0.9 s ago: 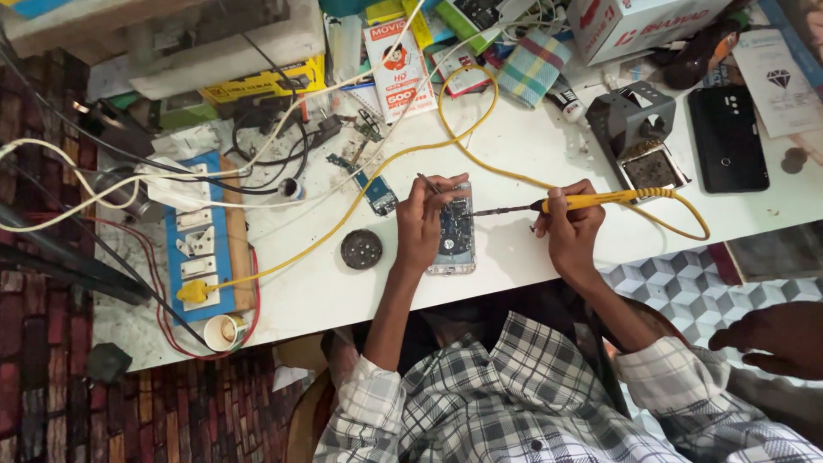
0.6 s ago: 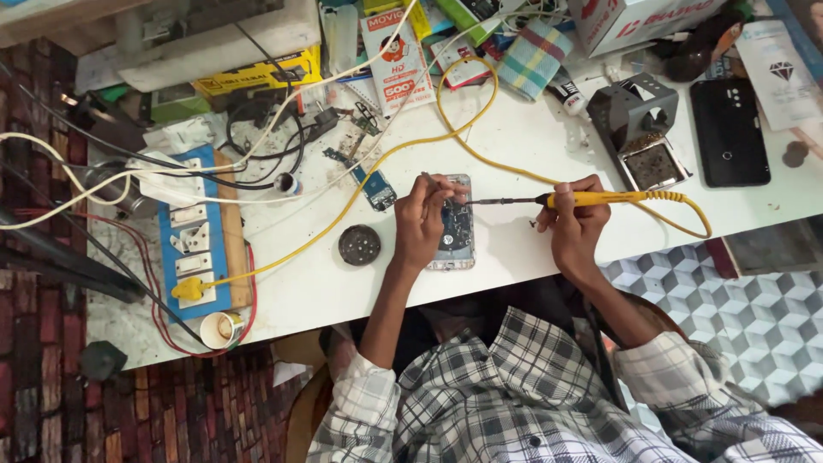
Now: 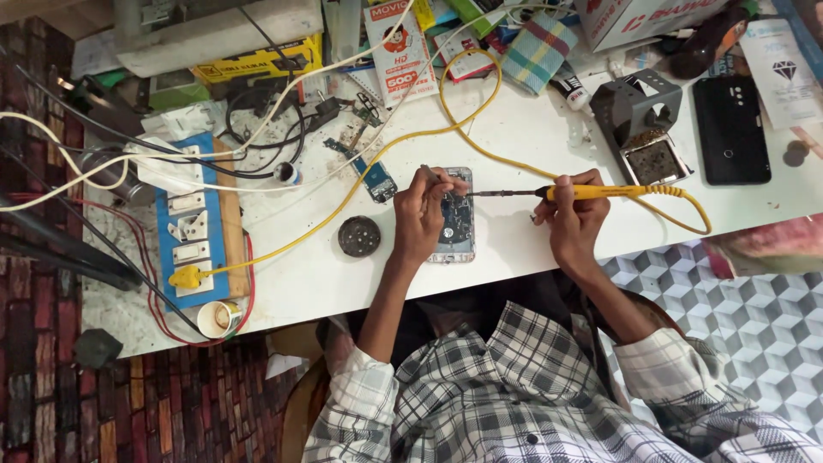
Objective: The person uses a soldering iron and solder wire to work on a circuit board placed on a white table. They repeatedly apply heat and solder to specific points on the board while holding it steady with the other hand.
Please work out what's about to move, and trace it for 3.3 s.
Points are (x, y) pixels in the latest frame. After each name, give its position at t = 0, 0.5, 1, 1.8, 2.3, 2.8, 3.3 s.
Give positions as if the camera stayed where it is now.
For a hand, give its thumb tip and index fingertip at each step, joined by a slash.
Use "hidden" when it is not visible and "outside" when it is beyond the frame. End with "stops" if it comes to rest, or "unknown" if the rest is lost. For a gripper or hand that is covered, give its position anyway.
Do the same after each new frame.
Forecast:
thin metal tweezers: (435, 176) (434, 176) (436, 177) (400, 218) (406, 182) (428, 179) (430, 181)
left hand: (449, 171)/(454, 175) (448, 173)/(452, 177) (450, 173)/(454, 177) (409, 218)/(416, 216) (421, 177)/(426, 171) (443, 174)/(450, 174) (442, 177)/(450, 173)

